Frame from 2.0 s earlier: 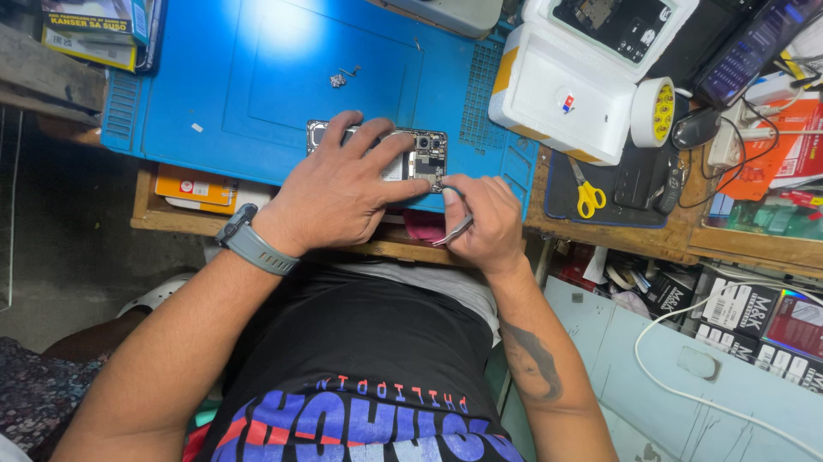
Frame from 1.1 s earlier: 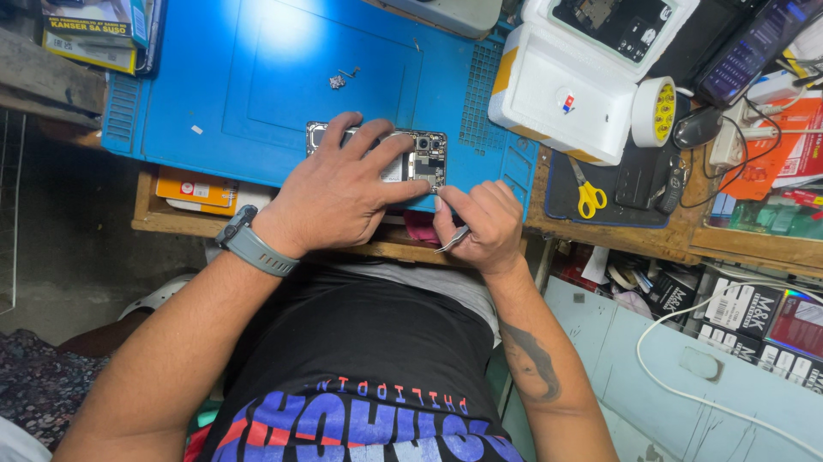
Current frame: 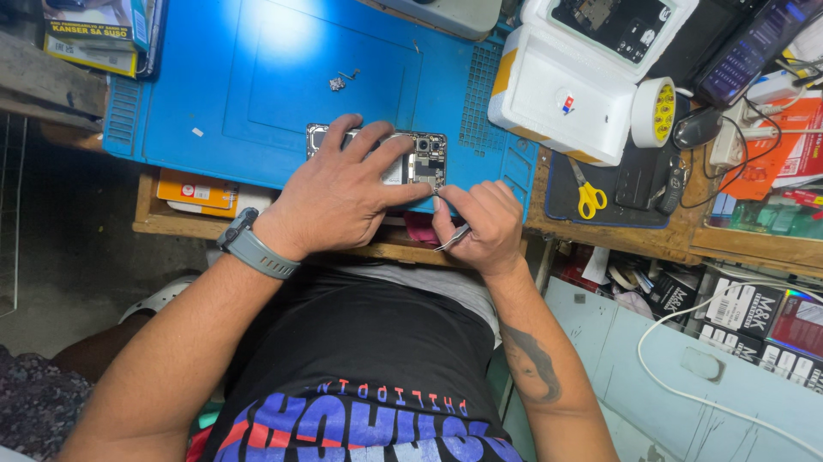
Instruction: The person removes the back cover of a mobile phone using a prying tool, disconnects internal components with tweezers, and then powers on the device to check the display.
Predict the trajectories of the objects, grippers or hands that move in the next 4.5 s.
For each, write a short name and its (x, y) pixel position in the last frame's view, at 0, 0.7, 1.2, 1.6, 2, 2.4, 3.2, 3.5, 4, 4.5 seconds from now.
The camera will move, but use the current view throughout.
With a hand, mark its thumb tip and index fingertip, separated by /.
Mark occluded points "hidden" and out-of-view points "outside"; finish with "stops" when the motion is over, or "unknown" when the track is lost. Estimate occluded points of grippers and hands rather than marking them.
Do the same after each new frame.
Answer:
curved metal tweezers: (460, 232) (463, 232) (460, 233) (458, 233) (459, 237) (456, 238) (482, 204) (492, 189) (487, 197) (470, 187)
left hand: (384, 202)/(428, 186) (385, 203)/(429, 185) (384, 200)/(430, 182) (384, 200)/(429, 183) (386, 199)/(429, 183) (385, 200)/(428, 182) (383, 200)/(434, 184) (381, 199)/(423, 167) (387, 198)/(415, 157) (382, 199)/(406, 147)
right hand: (439, 199)/(444, 194) (439, 199)/(447, 193) (439, 199)/(444, 192) (437, 198)/(441, 193) (438, 199)/(441, 192) (436, 201)/(439, 190) (458, 200)/(479, 172) (485, 181)/(485, 171) (477, 187)/(477, 170) (464, 186)/(465, 178)

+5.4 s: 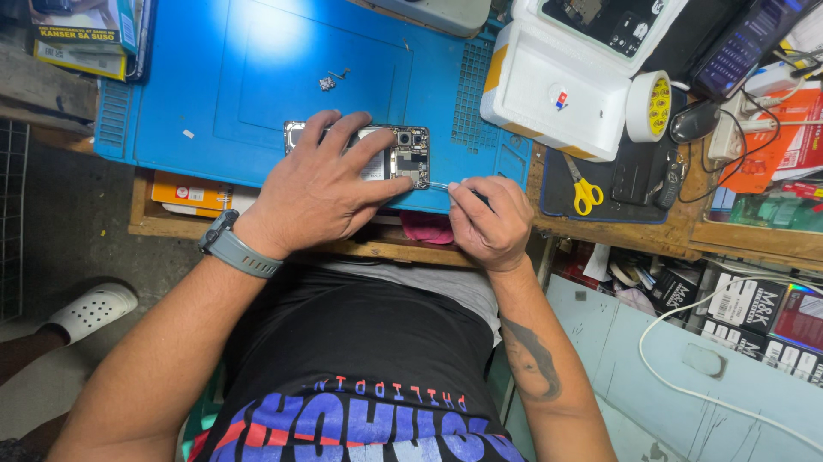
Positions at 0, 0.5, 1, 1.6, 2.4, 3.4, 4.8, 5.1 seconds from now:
opened smartphone with exposed circuit board: (356, 155) (357, 156) (357, 156) (357, 157) (356, 158) (357, 159) (341, 131) (343, 130)
curved metal tweezers: (471, 194) (471, 193) (472, 194) (471, 194) (470, 194) (463, 199) (432, 197) (432, 197)
left hand: (378, 204)/(409, 182) (377, 207)/(411, 182) (377, 207)/(412, 183) (376, 207)/(415, 181) (376, 207)/(413, 183) (365, 187)/(421, 180) (380, 186)/(393, 161) (382, 186)/(396, 159)
right hand: (457, 195)/(452, 187) (456, 194)/(453, 184) (455, 193)/(453, 187) (453, 192)/(453, 185) (454, 193)/(453, 186) (456, 190)/(460, 184) (413, 180)/(413, 169) (410, 179)/(415, 169)

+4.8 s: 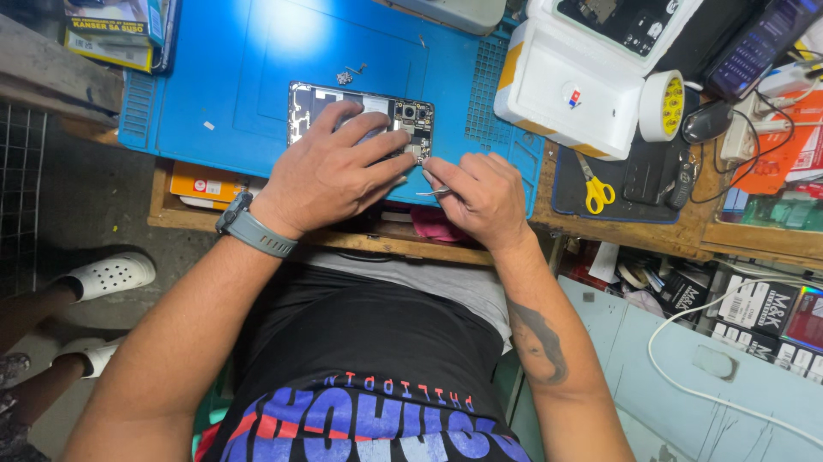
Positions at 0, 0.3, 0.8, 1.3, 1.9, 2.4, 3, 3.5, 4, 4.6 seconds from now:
curved metal tweezers: (446, 193) (447, 192) (447, 196) (446, 197) (446, 197) (447, 199) (446, 195) (465, 169) (462, 173) (461, 175)
right hand: (428, 176)/(429, 165) (426, 175)/(430, 165) (426, 177)/(429, 166) (426, 176)/(429, 166) (425, 175)/(429, 165) (423, 177)/(429, 168) (424, 177)/(433, 164) (454, 165)/(458, 154) (449, 167)/(453, 158) (447, 169)/(451, 160)

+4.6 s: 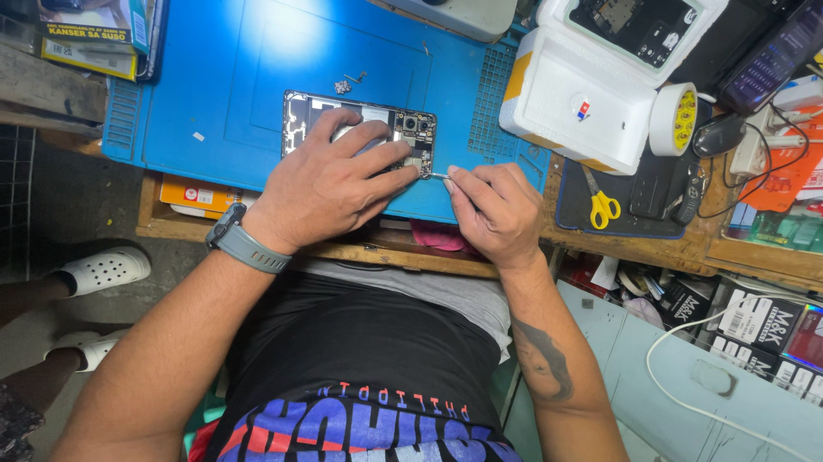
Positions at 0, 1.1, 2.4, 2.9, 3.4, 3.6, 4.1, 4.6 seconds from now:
curved metal tweezers: (462, 186) (463, 184) (446, 200) (444, 206) (445, 206) (445, 207) (450, 205) (448, 201)
right hand: (448, 179)/(452, 171) (449, 178)/(454, 168) (429, 198)/(435, 177) (422, 198)/(426, 179) (421, 197)/(425, 180) (421, 196)/(426, 179) stops

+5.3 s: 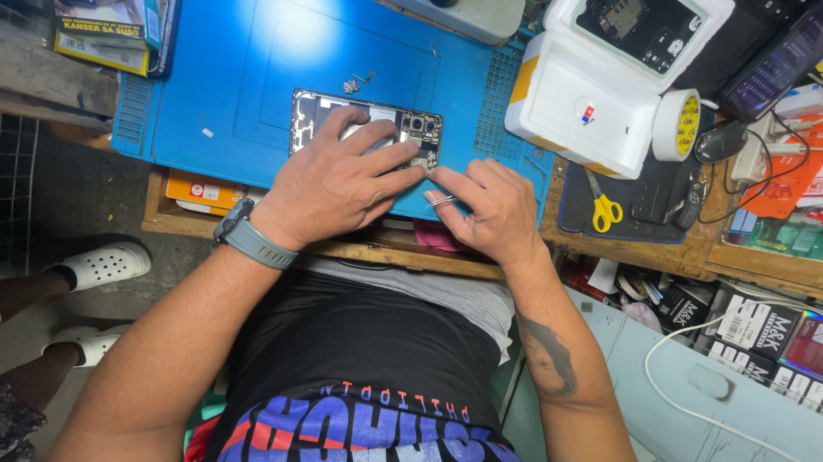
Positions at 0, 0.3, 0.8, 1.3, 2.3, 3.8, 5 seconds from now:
opened smartphone with exposed circuit board: (366, 133) (365, 133) (366, 135) (373, 144) (356, 144) stops
curved metal tweezers: (451, 199) (450, 203) (487, 189) (493, 151) (506, 159) stops
left hand: (400, 193)/(423, 168) (399, 193)/(421, 168) (390, 183)/(417, 108) (393, 171)/(419, 107) (419, 168)/(393, 90) (420, 172)/(397, 98) (419, 173)/(398, 98)
right hand: (429, 194)/(436, 176) (429, 195)/(434, 176) (462, 191)/(481, 169) (471, 171)/(490, 134) (434, 179)/(426, 158) stops

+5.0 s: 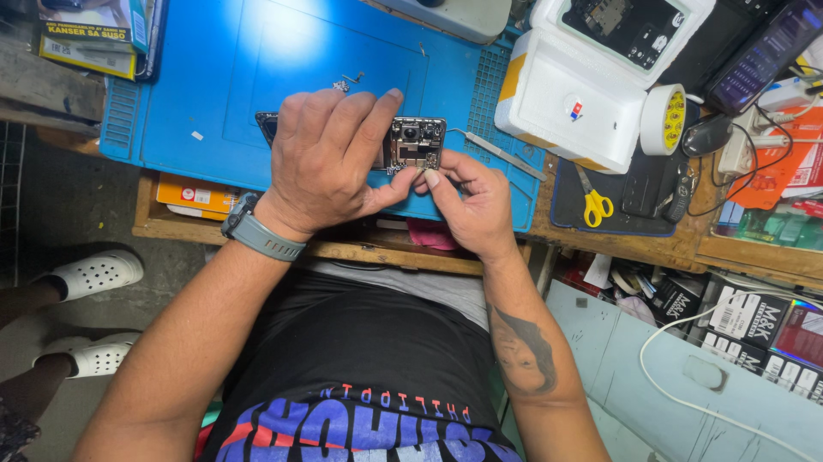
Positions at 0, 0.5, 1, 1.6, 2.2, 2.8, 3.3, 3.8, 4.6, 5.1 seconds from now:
curved metal tweezers: (499, 154) (499, 154) (499, 154) (499, 154) (499, 154) (499, 154) (499, 154) (498, 152) (463, 180) (460, 182)
left hand: (414, 168)/(391, 93) (413, 168)/(393, 93) (412, 167)/(393, 92) (414, 169)/(393, 91) (412, 166)/(394, 92) (411, 165)/(394, 94) (416, 171)/(393, 83) (404, 177)/(394, 100) (386, 172)/(388, 100) (386, 168)/(389, 98)
right hand: (430, 175)/(420, 157) (430, 175)/(421, 155) (430, 176)/(421, 154) (430, 174)/(422, 153) (430, 173)/(422, 151) (430, 173)/(421, 155) (429, 174)/(431, 142) (489, 160)/(495, 146) (438, 168)/(427, 152) (422, 166)/(409, 149)

